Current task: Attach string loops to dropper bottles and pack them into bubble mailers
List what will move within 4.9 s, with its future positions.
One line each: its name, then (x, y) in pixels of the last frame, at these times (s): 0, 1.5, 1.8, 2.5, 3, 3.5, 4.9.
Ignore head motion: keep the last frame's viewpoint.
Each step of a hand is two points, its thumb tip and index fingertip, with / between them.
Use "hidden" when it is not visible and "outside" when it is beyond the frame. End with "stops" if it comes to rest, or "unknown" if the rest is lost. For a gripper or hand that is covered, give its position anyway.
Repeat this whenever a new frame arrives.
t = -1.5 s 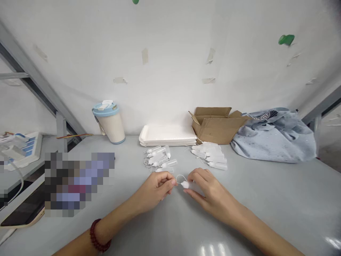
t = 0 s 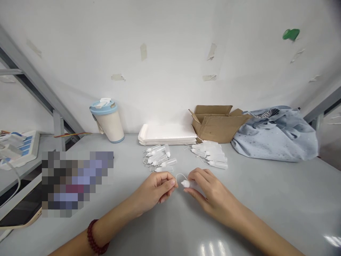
clear dropper bottle with white cap: (191, 184) (188, 185) (187, 188) (186, 188) (187, 192) (191, 180) (168, 163)
left hand: (178, 180)/(175, 191) (179, 182)/(174, 192) (178, 185)/(174, 194) (176, 186)/(172, 194) (177, 189)/(175, 199) (172, 179)/(176, 187) (163, 164)/(158, 180)
right hand: (189, 188)/(189, 186) (186, 187)/(186, 186) (184, 189)/(184, 189) (182, 190)/(183, 188) (183, 194)/(184, 192) (188, 184)/(187, 178) (209, 154)/(202, 151)

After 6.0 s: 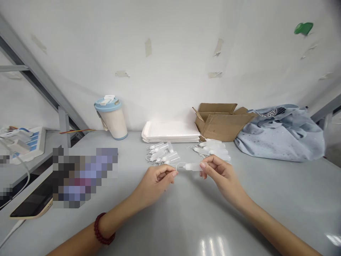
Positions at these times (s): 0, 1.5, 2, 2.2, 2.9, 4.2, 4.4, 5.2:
clear dropper bottle with white cap: (193, 167) (190, 175) (189, 171) (190, 170) (168, 147) hidden hidden hidden
clear dropper bottle with white cap: hidden hidden hidden hidden hidden (198, 157) (194, 164) (191, 170)
left hand: (177, 172)/(178, 179) (176, 178)/(177, 189) (176, 178)/(181, 176) (176, 175)/(179, 174) (157, 151)/(158, 152) (168, 163)/(171, 162) (171, 166)/(176, 166) (174, 166)/(174, 176)
right hand: (201, 163)/(202, 169) (195, 169)/(196, 176) (195, 167)/(195, 173) (196, 167)/(196, 173) (198, 163)/(197, 154) (208, 166)/(197, 167) (207, 172)/(196, 175) (204, 177)/(199, 183)

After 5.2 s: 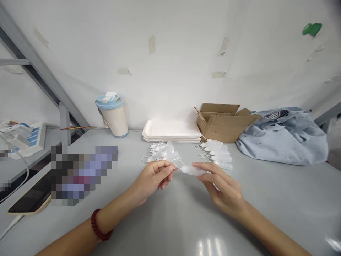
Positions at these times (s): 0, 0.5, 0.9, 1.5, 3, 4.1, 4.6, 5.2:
clear dropper bottle with white cap: (192, 171) (192, 171) (191, 171) (192, 171) (190, 174) (190, 173) (190, 175) (190, 178)
left hand: (174, 166)/(174, 176) (174, 165)/(174, 176) (175, 166)/(175, 175) (175, 166)/(176, 175) (176, 169)/(173, 179) (175, 168)/(175, 176) (177, 174)/(176, 182) (177, 177)/(177, 185)
right hand: (206, 178)/(200, 183) (206, 177)/(200, 184) (206, 178)/(199, 184) (206, 179)/(200, 185) (204, 180)/(197, 188) (198, 178)/(196, 166) (195, 173)/(190, 178) (196, 172)/(195, 187)

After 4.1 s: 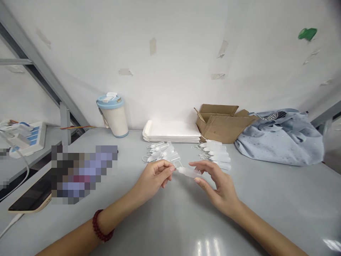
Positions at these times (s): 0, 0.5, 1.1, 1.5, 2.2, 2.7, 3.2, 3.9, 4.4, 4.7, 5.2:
clear dropper bottle with white cap: (189, 172) (189, 175) (189, 177) (192, 174) (191, 178) (164, 147) (166, 146) hidden hidden hidden hidden
clear dropper bottle with white cap: (223, 166) (223, 166) (223, 166) (223, 166) (223, 166) (223, 166) (223, 166) (223, 166) (220, 170) (220, 172) (222, 176)
left hand: (175, 167)/(175, 175) (177, 173)/(175, 181) (177, 176)/(176, 184) (177, 174)/(177, 183) (180, 177)/(176, 188) (158, 149)/(158, 154) (159, 153)/(159, 147) (163, 157)/(163, 153) (164, 158)/(165, 154) stops
right hand: (197, 177)/(195, 166) (195, 172)/(189, 178) (195, 172)/(194, 187) (199, 165)/(200, 182) (197, 168)/(197, 184) (213, 156)/(210, 157) (219, 159)/(215, 158) (223, 162)/(217, 159) (217, 163)/(214, 162) (216, 163)/(214, 163) (214, 162)/(214, 162)

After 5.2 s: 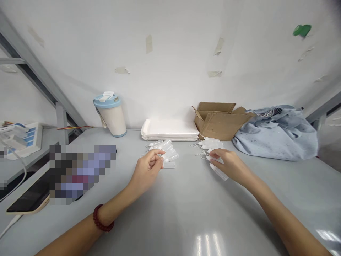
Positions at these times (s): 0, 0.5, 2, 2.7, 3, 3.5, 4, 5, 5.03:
clear dropper bottle with white cap: (216, 159) (200, 165) (195, 176) (193, 181) (192, 182) (192, 184) (187, 171) stops
left hand: (164, 158)/(165, 155) (171, 166)/(174, 166) (177, 171)/(176, 181) (178, 171)/(173, 184) (178, 171)/(175, 183) (179, 174)/(178, 183) (172, 164)/(171, 173) (172, 165)/(172, 180) (171, 164)/(172, 178)
right hand: (212, 159)/(212, 159) (201, 167)/(196, 164) (196, 178)/(189, 173) (193, 184)/(187, 177) (192, 183)/(185, 179) (190, 186)/(182, 180) (191, 179)/(187, 168) (194, 179)/(187, 169) (194, 178)/(188, 168)

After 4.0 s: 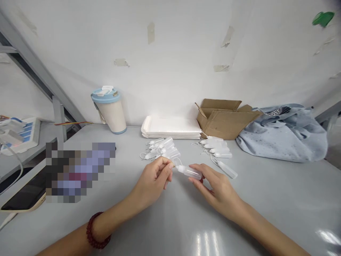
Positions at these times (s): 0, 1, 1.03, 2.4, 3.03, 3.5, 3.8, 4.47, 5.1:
clear dropper bottle with white cap: (190, 172) (190, 174) (191, 173) (174, 150) hidden hidden hidden hidden hidden
clear dropper bottle with white cap: (228, 170) (228, 170) (228, 170) (228, 170) (225, 167) (222, 166) (204, 176) (199, 182) (197, 185)
left hand: (174, 164)/(173, 173) (174, 165)/(173, 180) (173, 163)/(174, 179) (164, 153)/(164, 159) (159, 152)/(161, 149) (165, 161)/(169, 156) (173, 168)/(176, 160) (183, 176)/(185, 183) (183, 174)/(188, 183)
right hand: (194, 180)/(189, 168) (196, 180)/(190, 170) (197, 180)/(191, 169) (211, 157)/(211, 153) (217, 166)/(224, 166) (217, 166)/(220, 167) (199, 165)/(200, 175) (197, 173)/(192, 182) (193, 178)/(187, 184)

